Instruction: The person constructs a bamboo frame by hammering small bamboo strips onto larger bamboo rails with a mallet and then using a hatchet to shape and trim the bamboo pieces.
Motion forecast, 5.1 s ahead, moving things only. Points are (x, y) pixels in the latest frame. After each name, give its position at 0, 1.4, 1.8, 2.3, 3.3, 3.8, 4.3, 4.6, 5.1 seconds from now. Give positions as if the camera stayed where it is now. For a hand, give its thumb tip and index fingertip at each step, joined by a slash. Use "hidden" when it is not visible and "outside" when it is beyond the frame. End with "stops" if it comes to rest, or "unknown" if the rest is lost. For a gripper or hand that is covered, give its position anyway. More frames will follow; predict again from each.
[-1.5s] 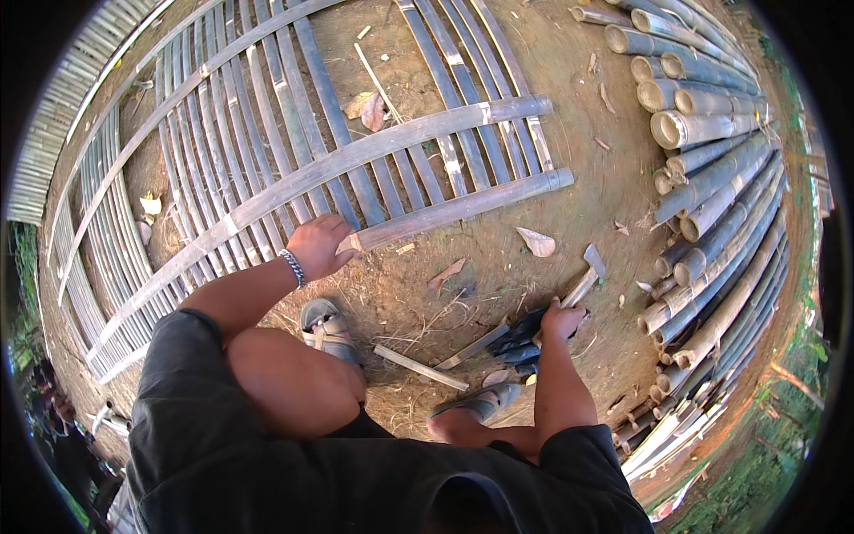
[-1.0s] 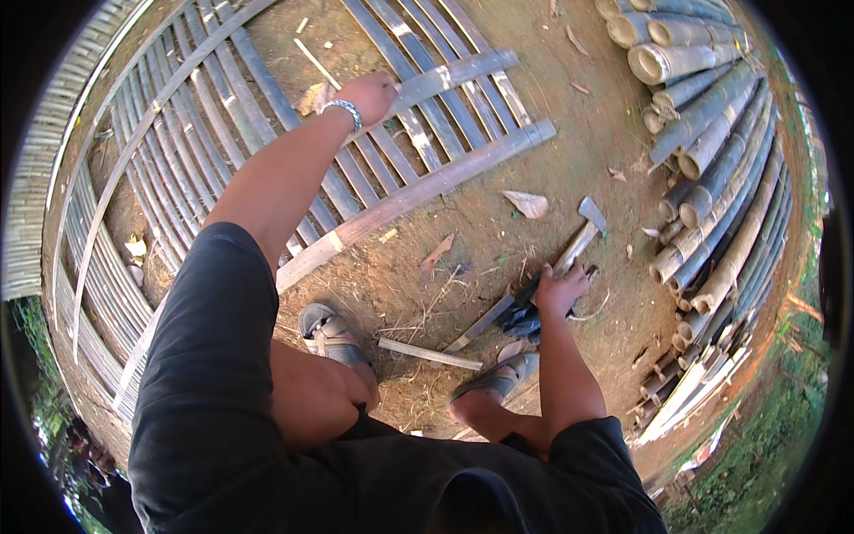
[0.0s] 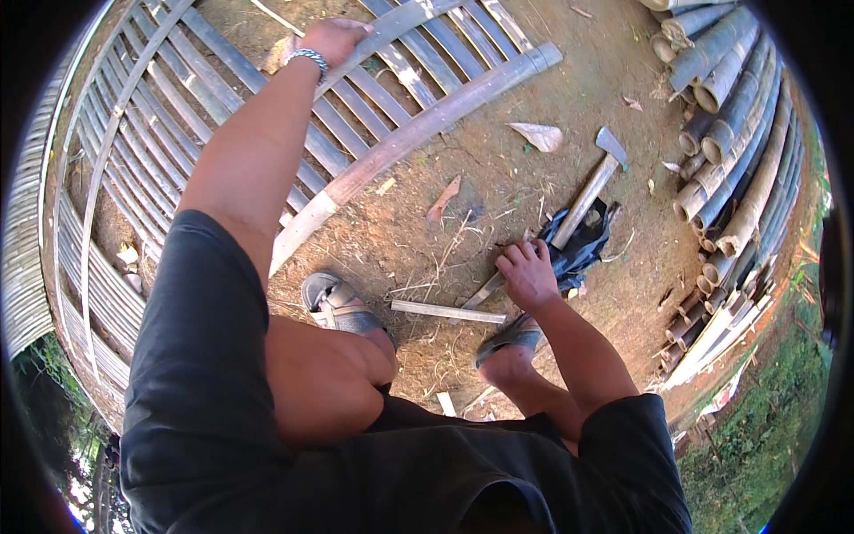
short tapered grey bamboo strip: (488, 287) (355, 55) (296, 16) (316, 5) (342, 2) (342, 2) (351, 15) (346, 18) (343, 13)
left hand: (372, 31)/(362, 31) (367, 49)/(377, 63) (288, 2)/(294, 16) outside/(302, 3) outside/(332, 2) outside/(317, 2) (373, 28)/(363, 42) (372, 27)/(358, 45) (363, 26)/(361, 39)
right hand: (512, 274)/(503, 264) (391, 113)/(401, 92) (486, 111)/(499, 127) (481, 98)/(494, 108) (474, 82)/(489, 95) (473, 82)/(490, 94) (555, 162)/(591, 165) (568, 217)/(591, 218) (564, 212)/(567, 211)

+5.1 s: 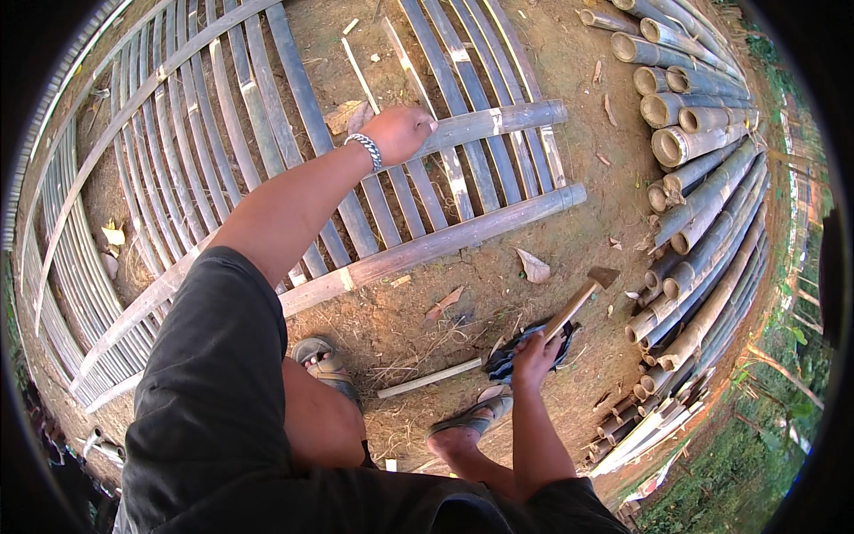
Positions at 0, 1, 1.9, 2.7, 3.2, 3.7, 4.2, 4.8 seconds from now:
hatchet with wooden handle: (571, 308) (520, 186) (512, 175) (484, 180) (543, 242) (544, 311) (535, 320) (535, 320)
short tapered grey bamboo strip: (423, 101) (424, 106) (425, 105) (426, 104) (427, 102) (431, 103) (452, 134) (449, 136)
left hand: (435, 124)/(425, 131) (428, 129)/(413, 138) (432, 127)/(415, 140) (431, 129)/(413, 144) (439, 123)/(422, 132) (461, 122)/(431, 120) (478, 118)/(446, 116) (470, 124)/(439, 121)
right hand: (536, 330)/(538, 328) (473, 246)/(489, 224) (478, 239)/(492, 231) (474, 239)/(490, 238) (508, 282)/(516, 284) (516, 335)/(541, 331) (485, 328)/(517, 312) (482, 342)/(506, 328)

